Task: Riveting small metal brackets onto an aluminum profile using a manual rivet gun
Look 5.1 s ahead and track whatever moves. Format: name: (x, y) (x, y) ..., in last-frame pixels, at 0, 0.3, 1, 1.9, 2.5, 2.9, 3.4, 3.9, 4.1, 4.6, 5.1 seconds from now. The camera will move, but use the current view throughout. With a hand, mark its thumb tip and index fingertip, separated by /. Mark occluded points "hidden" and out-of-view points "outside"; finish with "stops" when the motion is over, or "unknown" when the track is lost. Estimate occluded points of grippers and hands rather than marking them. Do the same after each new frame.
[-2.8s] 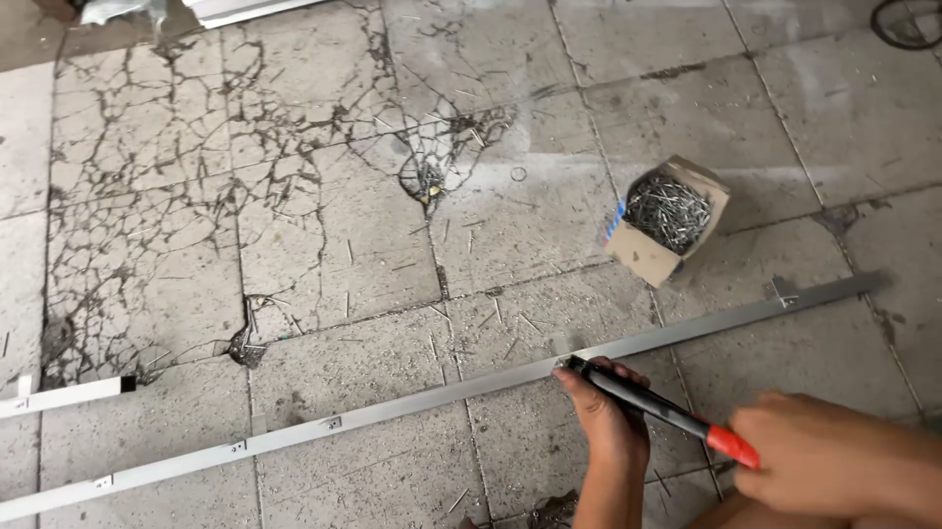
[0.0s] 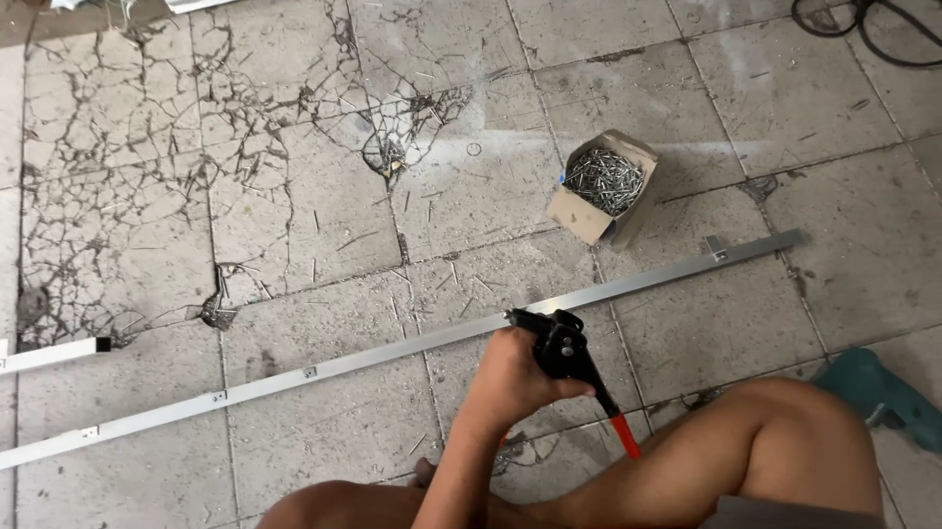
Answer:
black rivet gun with red handles: (568, 357) (569, 353) (564, 354) (545, 348) (562, 350) (542, 366) (574, 370) (582, 371) (592, 373) (593, 380) (595, 381)
silver blind rivet: hidden hidden hidden hidden hidden hidden hidden (623, 176) (611, 205) (564, 330) (555, 334)
left hand: (600, 394)/(556, 356) (603, 391)/(558, 354) (594, 390)/(551, 352) (575, 382)/(550, 337) (564, 377)/(547, 333) (537, 370)/(524, 359) (562, 388)/(549, 371) (551, 385)/(557, 378) (558, 388)/(568, 384) stops

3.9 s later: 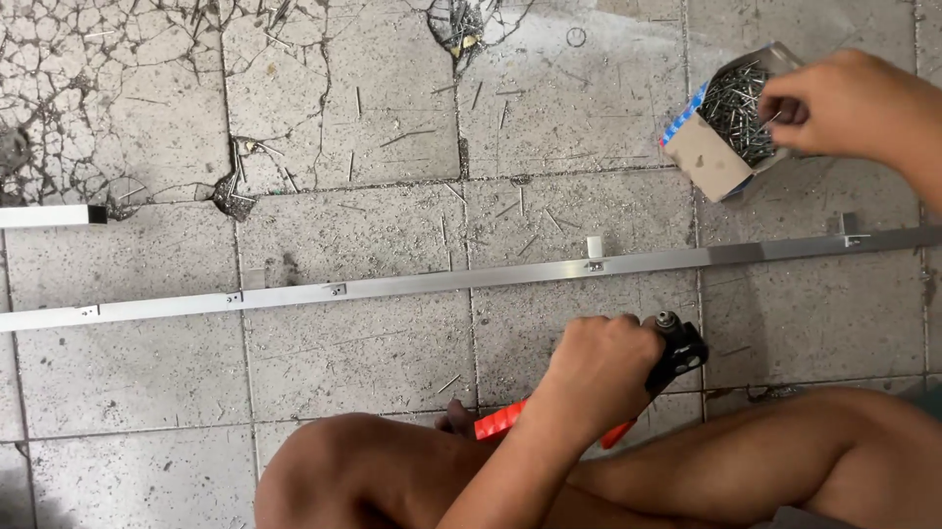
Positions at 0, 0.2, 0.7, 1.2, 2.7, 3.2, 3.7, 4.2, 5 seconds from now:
black rivet gun with red handles: (670, 361) (679, 364) (681, 375) (683, 376) (676, 306) (759, 260) (825, 240) (696, 293) (707, 321)
long aluminum profile with brackets: (419, 284) (419, 284) (419, 284) (419, 284) (431, 283) (436, 286) (509, 275) (551, 278) (551, 278)
silver blind rivet: (771, 119) (759, 160) (705, 336) (688, 337) (578, 272) (669, 191) hidden hidden (618, 282)
left hand: (626, 368)/(634, 361) (633, 373)/(644, 368) (641, 374)/(645, 372) (638, 370)/(645, 369) (567, 278)/(568, 273) (611, 279)/(623, 254) (647, 263)/(639, 259) (642, 331)/(660, 268) (616, 347)/(570, 288)
right hand: (784, 136)/(767, 122) (792, 161)/(785, 152) (721, 329)/(702, 327) (698, 330)/(686, 338) (724, 355)/(703, 378) (786, 355)/(728, 325) (831, 337)/(748, 297) (744, 354)/(700, 372) (763, 366)/(762, 396)

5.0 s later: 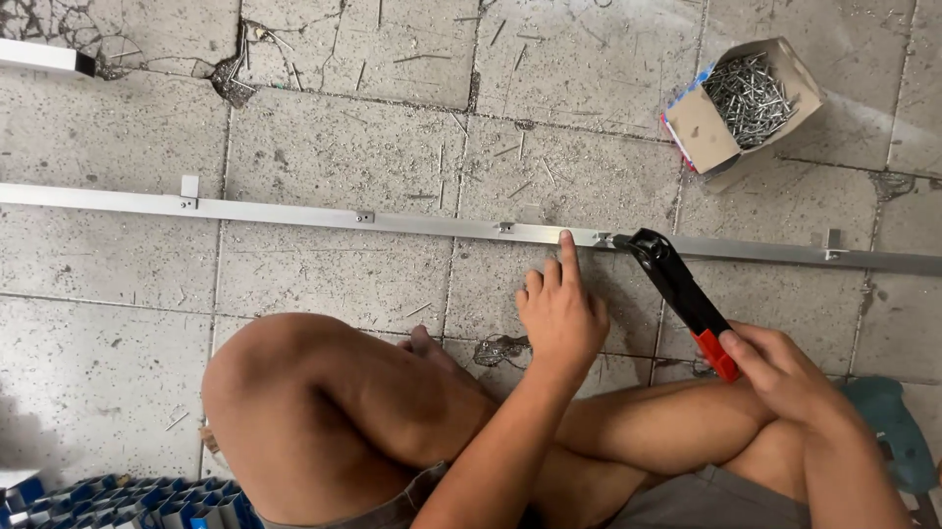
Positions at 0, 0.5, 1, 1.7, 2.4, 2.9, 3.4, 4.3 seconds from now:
black rivet gun with red handles: (680, 289) (668, 279) (653, 278) (633, 278) (635, 282) (631, 271) (713, 258) (644, 284)
long aluminum profile with brackets: (552, 235) (552, 235) (552, 235) (552, 235) (552, 235) (552, 235) (552, 235) (570, 215)
left hand: (593, 298)/(562, 234) (596, 295)/(558, 232) (624, 269)/(627, 263) (574, 227)/(629, 245) (584, 227)/(628, 251) (595, 227)/(634, 247) (750, 321)/(722, 250) (621, 314)/(622, 258)
right hand: (723, 334)/(716, 365) (711, 324)/(737, 353) (679, 322)/(691, 348) (667, 364)/(692, 355) (633, 370)/(646, 331) (654, 333)/(664, 335) (772, 391)/(748, 375) (706, 239)/(708, 210)

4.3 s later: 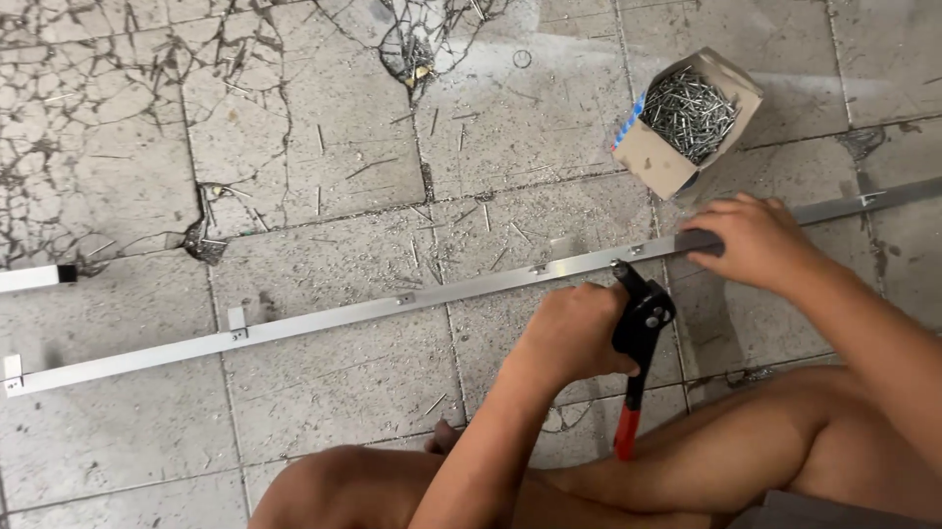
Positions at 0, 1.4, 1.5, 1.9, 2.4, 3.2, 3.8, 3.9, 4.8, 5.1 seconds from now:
black rivet gun with red handles: (640, 335) (652, 344) (654, 345) (656, 345) (685, 310) (627, 295) (628, 325) (630, 327) (638, 325) (626, 333)
long aluminum profile with brackets: (552, 269) (533, 272) stops
silver blind rivet: hidden (645, 282) (650, 280) (656, 284) (650, 239) (517, 263) (541, 275) (542, 278) hidden hidden
left hand: (628, 372)/(612, 313) (616, 362)/(627, 332) (615, 358)/(629, 334) (620, 358)/(636, 333) (682, 362)/(650, 300) (660, 309)/(596, 322) (610, 258)/(604, 287) (611, 259)/(609, 286) (597, 257)/(611, 301) (583, 265)/(600, 306)
right hand: (690, 258)/(684, 228) (654, 286)/(635, 263) (658, 285)/(638, 264) (657, 303)/(649, 269) (625, 409)/(619, 379) (671, 438)/(617, 366) (655, 397)/(662, 381) (660, 401)/(661, 381) (660, 374)/(676, 393) (663, 365)/(664, 392)

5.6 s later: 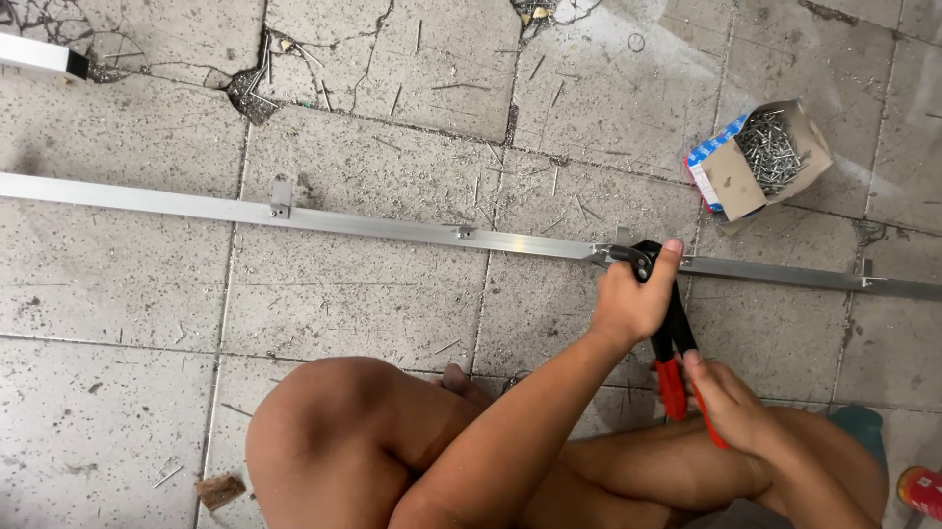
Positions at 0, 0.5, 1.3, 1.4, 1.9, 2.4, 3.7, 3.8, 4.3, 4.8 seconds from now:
black rivet gun with red handles: (671, 323) (663, 321) (657, 328) (659, 321) (654, 326) (655, 341) outside outside (612, 315) (691, 364)
left hand: (676, 242)/(666, 285) (653, 242)/(647, 273) (677, 261)/(668, 301) (673, 266)/(661, 303) (674, 260)/(668, 295) (673, 265)/(662, 306) outside outside (656, 343)/(613, 313) (726, 396)/(681, 358)
right hand: (690, 354)/(668, 394) (685, 349)/(688, 394) (644, 384)/(664, 399) (681, 420)/(711, 436) (630, 377)/(649, 385) (635, 408)/(657, 415) outside/(844, 495) (682, 428)/(742, 366) (708, 475)/(681, 431) (758, 166)/(762, 148)

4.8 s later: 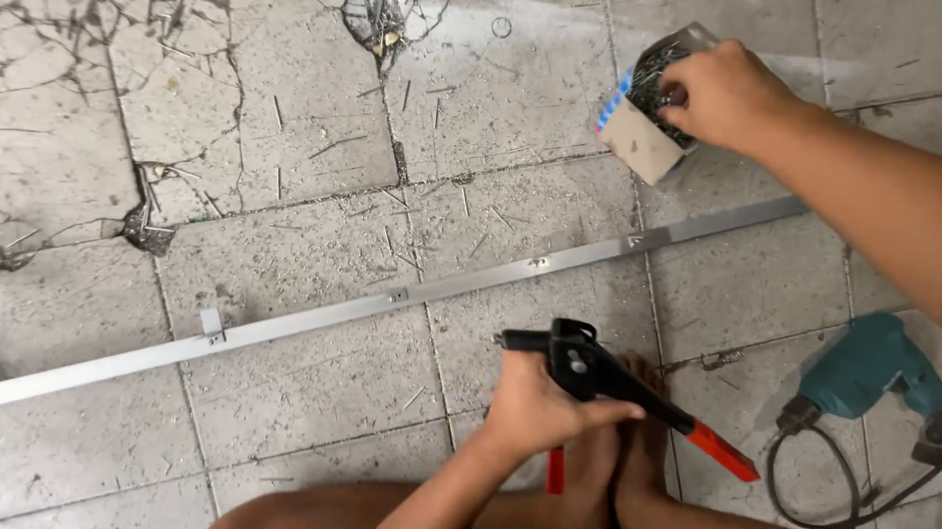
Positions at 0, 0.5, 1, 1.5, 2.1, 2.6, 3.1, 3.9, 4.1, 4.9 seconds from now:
black rivet gun with red handles: (603, 378) (590, 381) (605, 421) (471, 378) (489, 330) (528, 305) (525, 328) (525, 317) (537, 330) (526, 322)
silver blind rivet: hidden hidden (477, 440) (390, 330) (397, 298) (437, 288) (444, 294) (451, 296) (455, 300) (444, 291)
left hand: (642, 406)/(594, 372) (610, 423)/(574, 377) (596, 444)/(563, 405) (518, 445)/(512, 369) (451, 288)/(449, 308) (484, 279)/(515, 294) (454, 296)/(502, 293) (453, 283)/(512, 279) (452, 294)/(513, 282) (457, 300)/(511, 292)
right hand: (662, 114)/(662, 91) (654, 136)/(653, 133) (469, 435)/(457, 428) (573, 398)/(480, 264) (544, 383)/(539, 373) (592, 351)/(580, 297) (610, 369)/(595, 324) (599, 358)/(593, 327) (660, 393)/(633, 321) (597, 375)/(573, 311)

